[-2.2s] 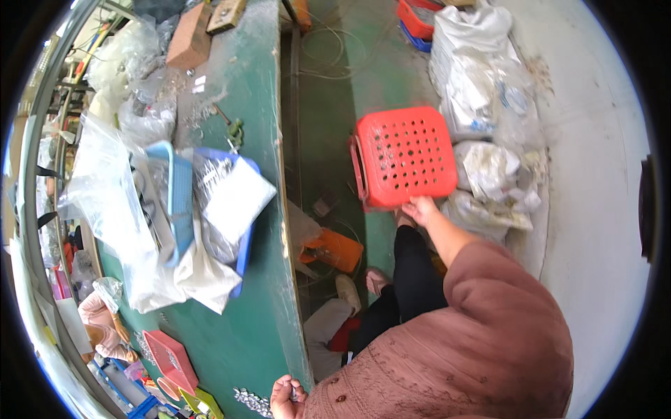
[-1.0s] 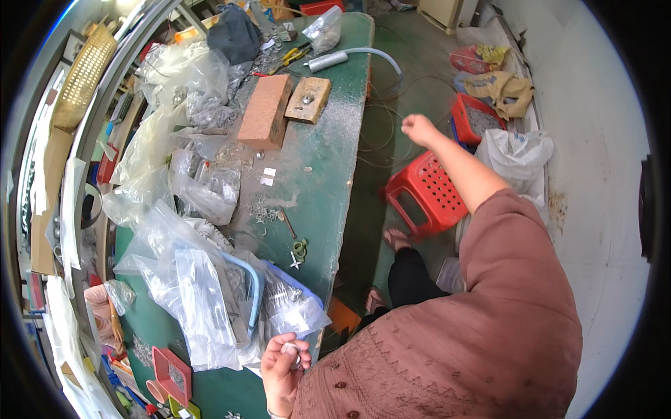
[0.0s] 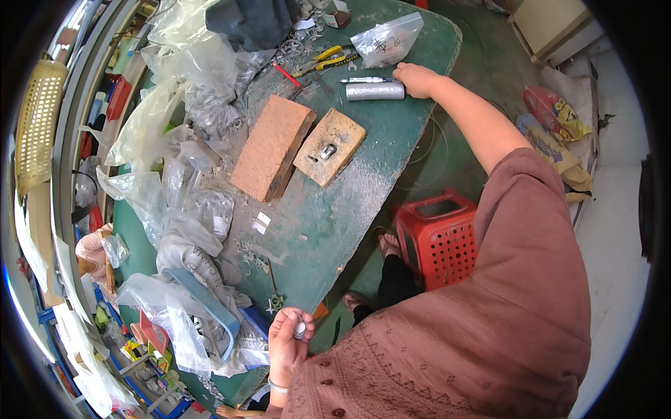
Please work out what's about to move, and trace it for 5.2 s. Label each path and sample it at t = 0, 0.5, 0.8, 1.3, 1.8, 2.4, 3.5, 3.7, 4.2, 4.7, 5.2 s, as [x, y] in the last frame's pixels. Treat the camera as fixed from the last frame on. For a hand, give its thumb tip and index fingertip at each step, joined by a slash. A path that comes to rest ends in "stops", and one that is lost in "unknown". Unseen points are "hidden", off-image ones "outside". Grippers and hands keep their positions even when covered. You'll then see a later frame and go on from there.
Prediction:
pen-style air grinder with blue hose: [372, 80] [389, 74] [380, 108] [376, 160] [330, 232] [311, 249] [293, 236] [291, 239] [303, 237] [285, 272] [301, 263]
small round silver metal piece: [300, 329] [313, 302] [325, 282] [323, 292] hidden hidden hidden hidden [299, 287] [304, 290] [319, 286]
left hand: [291, 313]/[297, 314] [311, 288]/[315, 282] [323, 270]/[328, 264] [321, 281]/[326, 269] [302, 245]/[328, 217] [308, 249]/[327, 241] [287, 233]/[302, 236] [285, 236]/[300, 237] [290, 293]/[307, 268] [302, 297]/[300, 277] [318, 293]/[321, 296]
right hand: [409, 85]/[399, 81] [423, 88]/[420, 81] [438, 147]/[427, 140] [443, 204]/[431, 194] [398, 254]/[385, 242] [351, 274]/[369, 262] [324, 259]/[340, 251] [321, 263]/[337, 253] [318, 271]/[323, 265] [304, 298]/[309, 291] [320, 284]/[323, 280]

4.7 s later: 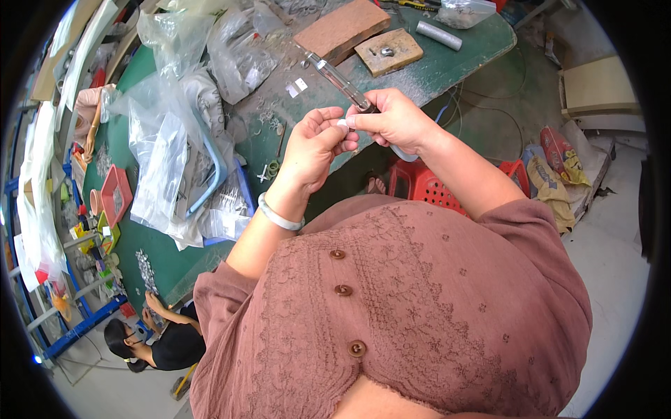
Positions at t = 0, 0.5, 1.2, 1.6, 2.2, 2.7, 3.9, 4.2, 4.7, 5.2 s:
pen-style air grinder with blue hose: [346, 87] [347, 104] [365, 165] [360, 170] stops
small round silver metal piece: [343, 124] [346, 142] [326, 164] stops
left hand: [342, 124]/[343, 112] [342, 147]/[343, 153] [323, 168]/[322, 176] [320, 186]/[323, 173] [325, 184]/[327, 171] [322, 182]/[321, 171] [327, 170]/[324, 163] stops
right hand: [348, 121]/[352, 122] [352, 135]/[355, 134] [371, 173]/[375, 175] [369, 178]/[373, 179] stops

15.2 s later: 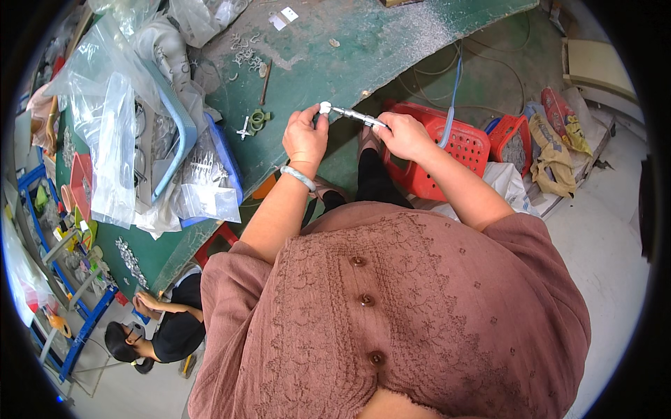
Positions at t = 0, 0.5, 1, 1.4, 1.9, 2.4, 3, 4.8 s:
pen-style air grinder with blue hose: [366, 118] [366, 119] [366, 119] [366, 118] [366, 118] [367, 117] [370, 108] [362, 104]

